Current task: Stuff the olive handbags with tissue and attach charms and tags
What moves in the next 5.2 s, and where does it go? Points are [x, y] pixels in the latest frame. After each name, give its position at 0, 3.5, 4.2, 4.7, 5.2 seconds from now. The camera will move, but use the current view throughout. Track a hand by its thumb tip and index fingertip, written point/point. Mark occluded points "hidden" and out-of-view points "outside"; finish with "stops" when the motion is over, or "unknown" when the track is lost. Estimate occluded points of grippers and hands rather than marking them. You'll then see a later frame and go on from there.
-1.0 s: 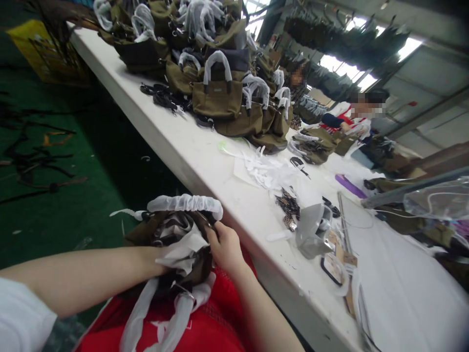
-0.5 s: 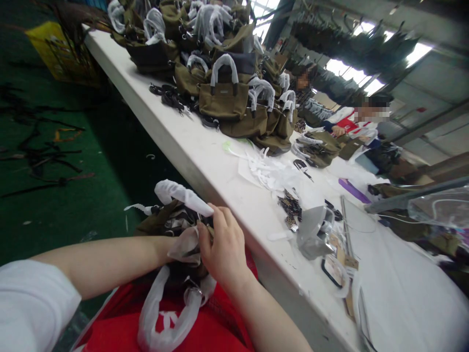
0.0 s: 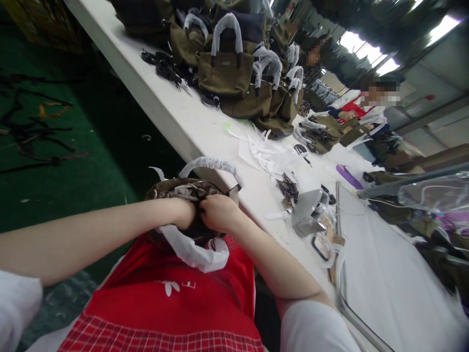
crumpled white tissue wad: [183, 194] [182, 203] [174, 209] hidden hidden
left hand: [213, 212]/[203, 215] [173, 209]/[162, 184] [164, 206]/[163, 185] [142, 184]/[160, 184] [173, 191]/[172, 185]
right hand: [201, 213]/[203, 211] [196, 209]/[195, 213] [188, 209]/[179, 200] [171, 215]/[169, 209] [180, 218]/[176, 215]

